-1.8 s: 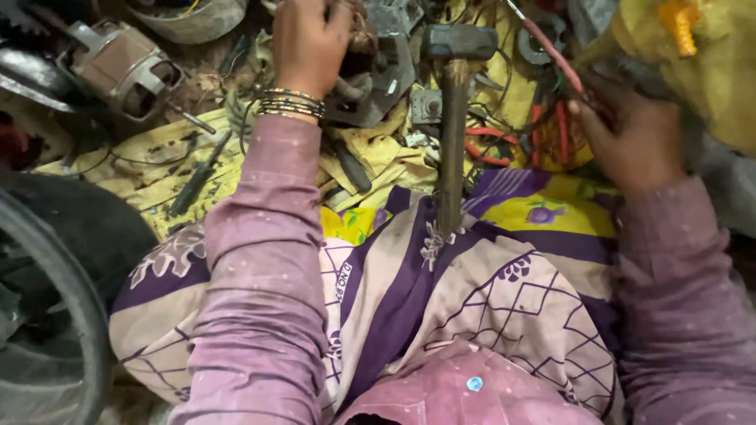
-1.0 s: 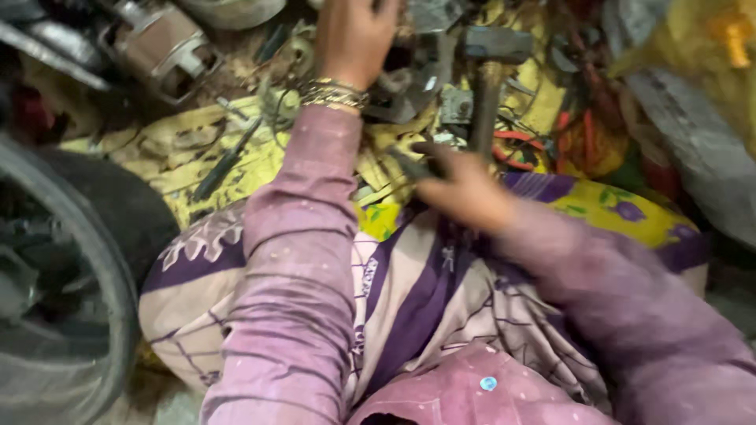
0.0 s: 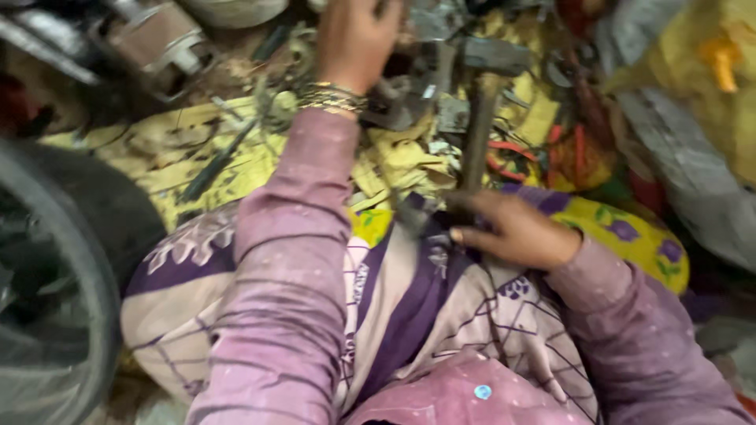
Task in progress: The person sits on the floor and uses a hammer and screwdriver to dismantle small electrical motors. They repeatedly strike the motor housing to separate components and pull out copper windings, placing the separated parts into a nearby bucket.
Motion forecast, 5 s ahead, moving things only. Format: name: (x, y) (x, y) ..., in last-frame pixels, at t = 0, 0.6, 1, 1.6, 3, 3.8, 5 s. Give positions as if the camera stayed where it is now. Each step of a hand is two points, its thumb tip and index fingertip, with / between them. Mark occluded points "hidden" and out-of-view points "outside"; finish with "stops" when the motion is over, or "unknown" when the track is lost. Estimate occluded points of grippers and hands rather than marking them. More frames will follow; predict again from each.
green-handled screwdriver: (215, 168) (215, 168) (215, 168) (215, 168) (215, 168) hidden (487, 103)
motor stator with copper windings: (396, 53) (394, 33) (391, 26) (390, 32) hidden hidden hidden
left hand: outside/(383, 5) outside outside outside outside outside/(407, 15) outside/(413, 26)
right hand: (470, 216)/(465, 183) (603, 160)/(616, 146) (612, 164)/(620, 152) (602, 143)/(617, 134) (366, 176)/(356, 154) (388, 204)/(373, 183) (491, 112)/(490, 101)

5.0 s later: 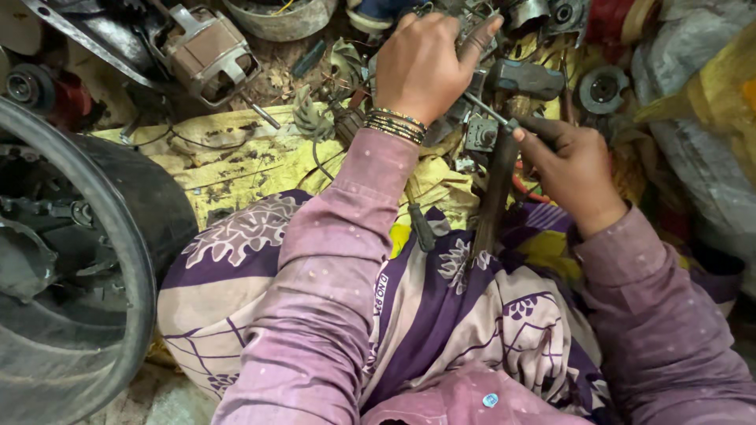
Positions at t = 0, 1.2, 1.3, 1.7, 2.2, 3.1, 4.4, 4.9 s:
green-handled screwdriver: (517, 129) (520, 126) (520, 126) (519, 123) (517, 119) (521, 129) (495, 128) (507, 126)
left hand: (496, 27)/(449, 48) (496, 25)/(450, 49) (496, 24)/(451, 48) (495, 23)/(449, 50) (495, 22)/(449, 47) (501, 23)/(454, 48) (493, 31)/(462, 31) (491, 32)/(463, 23)
right hand: (518, 136)/(517, 124) (524, 134)/(526, 110) (523, 135)/(527, 112) (525, 128)/(512, 119) (523, 123)/(523, 114) (530, 133)/(520, 131) (501, 145)/(497, 115) (512, 124)/(510, 138)

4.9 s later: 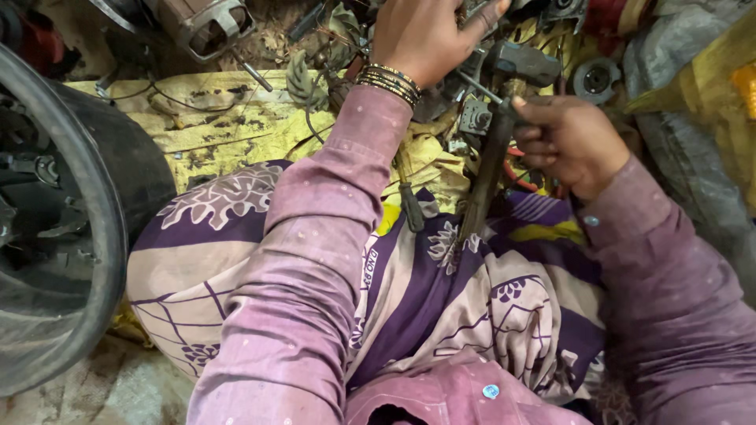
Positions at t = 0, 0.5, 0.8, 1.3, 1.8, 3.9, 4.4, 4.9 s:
green-handled screwdriver: (513, 107) (501, 107) (500, 113) (504, 96) (541, 94) (526, 93) (514, 99) (513, 85)
right hand: (516, 107)/(513, 121) (501, 120)/(503, 93) (494, 125)/(498, 101) (502, 97)/(493, 99) (536, 101)/(556, 75) (526, 89)/(532, 97) (511, 95)/(523, 92) (508, 80)/(532, 92)

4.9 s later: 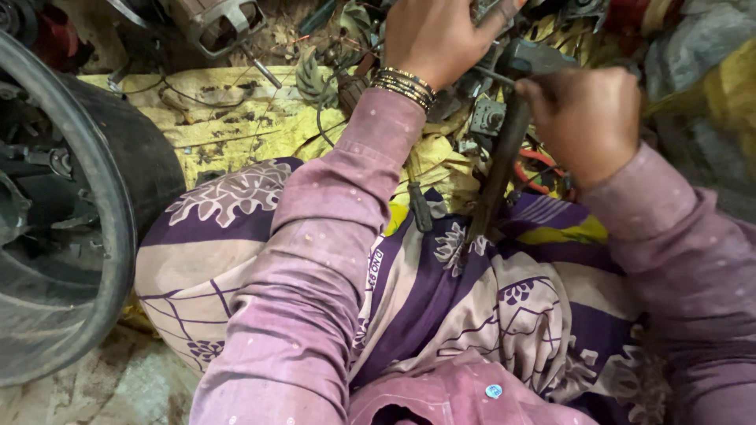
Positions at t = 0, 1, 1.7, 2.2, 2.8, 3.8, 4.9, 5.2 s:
green-handled screwdriver: (526, 89) (430, 188) stops
hammer with wooden handle: (512, 136) (512, 136) (512, 136) (512, 136) (512, 136) (509, 123) (637, 163) (546, 164)
motor stator with copper windings: hidden (452, 39) (446, 51) (499, 138) (505, 138) (435, 93) (462, 94) (464, 90)
right hand: (522, 84)/(545, 96) (505, 163)/(522, 133) (518, 119)/(518, 107) (582, 146)/(560, 108) (590, 139)/(548, 118) (477, 177)/(519, 157) (564, 217)/(574, 213) (531, 224)/(536, 224)

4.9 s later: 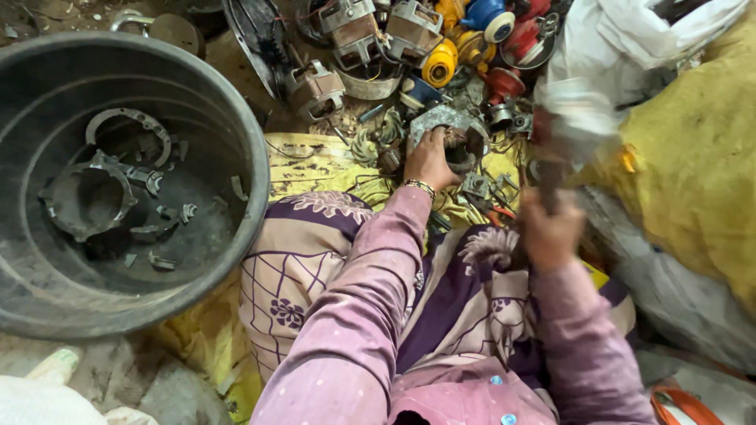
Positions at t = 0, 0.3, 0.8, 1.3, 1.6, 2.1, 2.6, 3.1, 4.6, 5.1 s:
hammer with wooden handle: (558, 159) (512, 173) (512, 170) (653, 165) outside (732, 176) (517, 139) (587, 162) (502, 207) (502, 207)
motor stator with copper windings: (452, 149) (453, 147) (459, 150) (457, 127) (447, 129) (449, 125) (446, 117) (454, 124) (433, 140) (433, 140)
small metal bracket assembly: hidden hidden hidden hidden hidden hidden hidden hidden (481, 201) outside
left hand: (462, 179)/(441, 131) (464, 174)/(446, 130) (463, 177)/(450, 134) (466, 148)/(443, 110) (445, 145)/(432, 93) (453, 151)/(434, 109) (448, 148)/(429, 108) (463, 153)/(446, 84) (485, 185)/(483, 181) (538, 422)/(533, 401)
right hand: (527, 192)/(532, 198) (509, 207)/(510, 217) (513, 191)/(505, 210) (642, 207)/(583, 204) outside/(686, 195) (729, 193)/(669, 174) (518, 164)/(515, 186) (577, 183)/(552, 196) (516, 197)/(501, 194) outside

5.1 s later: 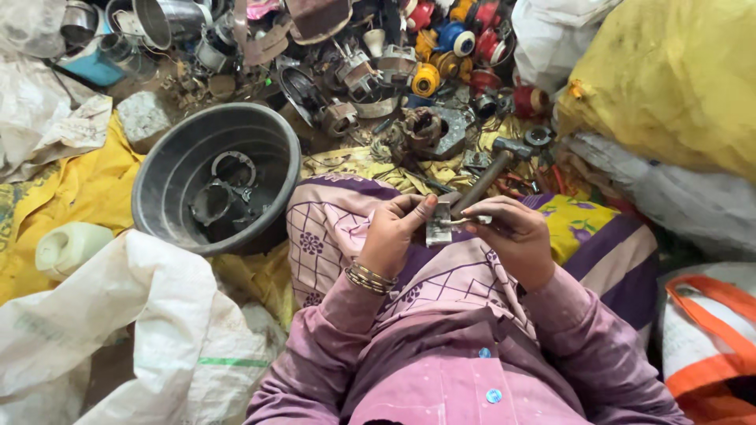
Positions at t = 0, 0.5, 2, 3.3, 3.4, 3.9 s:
small metal bracket assembly: (449, 222) (447, 268) (432, 203) (425, 204) stops
left hand: (431, 198)/(440, 204) (424, 255)/(435, 247) (425, 201)/(423, 189) (426, 205)/(418, 191) stops
right hand: (468, 227)/(468, 211) (493, 286)/(484, 248) (455, 213)/(449, 200) (489, 188)/(454, 199) (495, 185)/(450, 202) (499, 180)/(456, 185)

